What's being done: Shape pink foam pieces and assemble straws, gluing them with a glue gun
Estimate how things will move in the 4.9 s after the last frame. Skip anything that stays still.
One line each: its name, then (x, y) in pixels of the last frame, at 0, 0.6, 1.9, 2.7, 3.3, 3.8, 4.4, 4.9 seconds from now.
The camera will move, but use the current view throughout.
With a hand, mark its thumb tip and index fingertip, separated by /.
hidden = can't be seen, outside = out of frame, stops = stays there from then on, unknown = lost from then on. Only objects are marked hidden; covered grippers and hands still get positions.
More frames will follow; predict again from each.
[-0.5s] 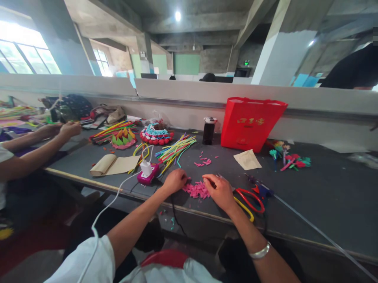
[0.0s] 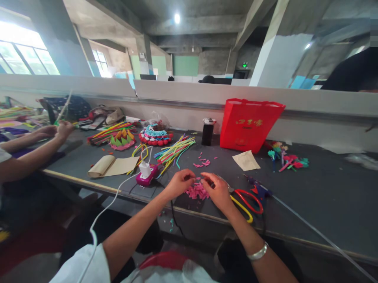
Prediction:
small pink foam piece: (196, 179) (193, 175) (194, 180) (198, 186) (208, 194) hidden hidden hidden
left hand: (195, 180)/(196, 181) (191, 176)/(191, 178) (196, 178)/(194, 179) (199, 186)/(200, 177) (193, 215)/(196, 208) (195, 183)/(198, 183) (197, 183)/(201, 184) (202, 183)/(201, 187)
right hand: (203, 181)/(200, 175) (205, 189)/(207, 195) (207, 179)/(204, 176) (200, 188)/(199, 188) (209, 192)/(211, 193) (220, 173)/(217, 171) (204, 181)/(202, 181) (208, 177)/(207, 180)

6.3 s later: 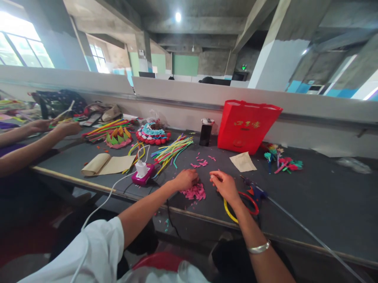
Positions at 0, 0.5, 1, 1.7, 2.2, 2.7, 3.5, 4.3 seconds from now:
small pink foam piece: hidden (200, 181) (200, 184) (203, 179) (201, 186) (211, 171) hidden hidden
small pink foam piece: hidden hidden hidden hidden hidden hidden (204, 187) (185, 181)
left hand: (196, 181)/(197, 183) (196, 181)/(199, 183) (197, 186)/(198, 190) (202, 181)/(203, 182) (176, 177)/(176, 179) (174, 179)/(174, 181) (177, 181)/(179, 182) (184, 179)/(187, 179)
right hand: (212, 176)/(208, 175) (203, 181)/(201, 184) (202, 182)/(201, 185) (206, 178)/(205, 182) (203, 187)/(201, 190) (214, 172)/(211, 170) (207, 187)/(205, 188) (184, 208)/(182, 207)

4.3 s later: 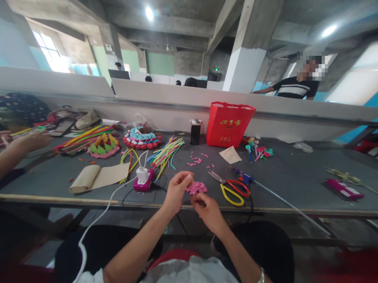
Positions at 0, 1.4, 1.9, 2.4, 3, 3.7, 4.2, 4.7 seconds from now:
small pink foam piece: (192, 178) (204, 164) hidden hidden hidden hidden hidden hidden
small pink foam piece: hidden hidden (207, 188) (208, 188) (198, 200) (203, 164) hidden hidden
left hand: (192, 176)/(193, 177) (179, 208)/(175, 216) unknown
right hand: (194, 203)/(192, 202) (205, 164)/(203, 166) (209, 191)/(207, 188) (210, 189)/(209, 191) (202, 207)/(199, 209) (206, 166)/(206, 169) (209, 191)/(208, 192) (212, 191)/(212, 194)

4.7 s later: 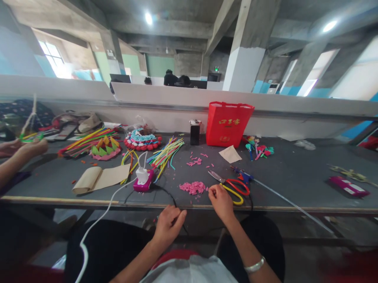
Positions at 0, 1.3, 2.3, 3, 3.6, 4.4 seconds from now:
small pink foam piece: (209, 189) (197, 202) (205, 174) hidden hidden hidden
small pink foam piece: hidden hidden hidden (207, 190) (197, 198) (195, 211)
left hand: (184, 212)/(175, 225) (195, 205)/(195, 213) (181, 210)/(176, 222) (185, 220)/(187, 219) (197, 198)/(201, 198) (199, 214)/(197, 221)
right hand: (212, 190)/(211, 193) (202, 203)/(198, 202) (207, 176)/(207, 182) (210, 190)/(209, 192) (198, 200)/(195, 205) (199, 210)/(196, 214)

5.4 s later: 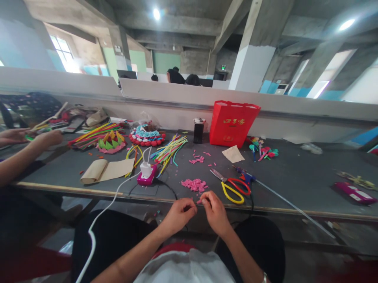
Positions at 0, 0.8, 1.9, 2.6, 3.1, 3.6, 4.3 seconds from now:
small pink foam piece: hidden (207, 188) (196, 198) (196, 197) (191, 207) (204, 183) (196, 169)
left hand: (196, 209)/(196, 216) (195, 211)/(189, 218) (194, 199)/(195, 198) (196, 197)/(196, 200) (195, 213)/(194, 213) (184, 191)/(187, 191) (187, 179)/(189, 182)
right hand: (206, 198)/(203, 200) (209, 189)/(208, 192) (198, 199)/(196, 203) (198, 198)/(197, 204) (194, 208)/(193, 210) (206, 180)/(206, 181) (198, 173)/(194, 171)

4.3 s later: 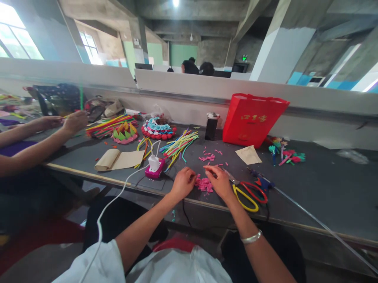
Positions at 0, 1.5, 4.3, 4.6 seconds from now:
left hand: (195, 177)/(196, 180) (187, 176)/(187, 178) unknown
right hand: (207, 172)/(203, 169) (208, 217)/(209, 218) (218, 181)/(215, 182) (220, 180)/(217, 181)

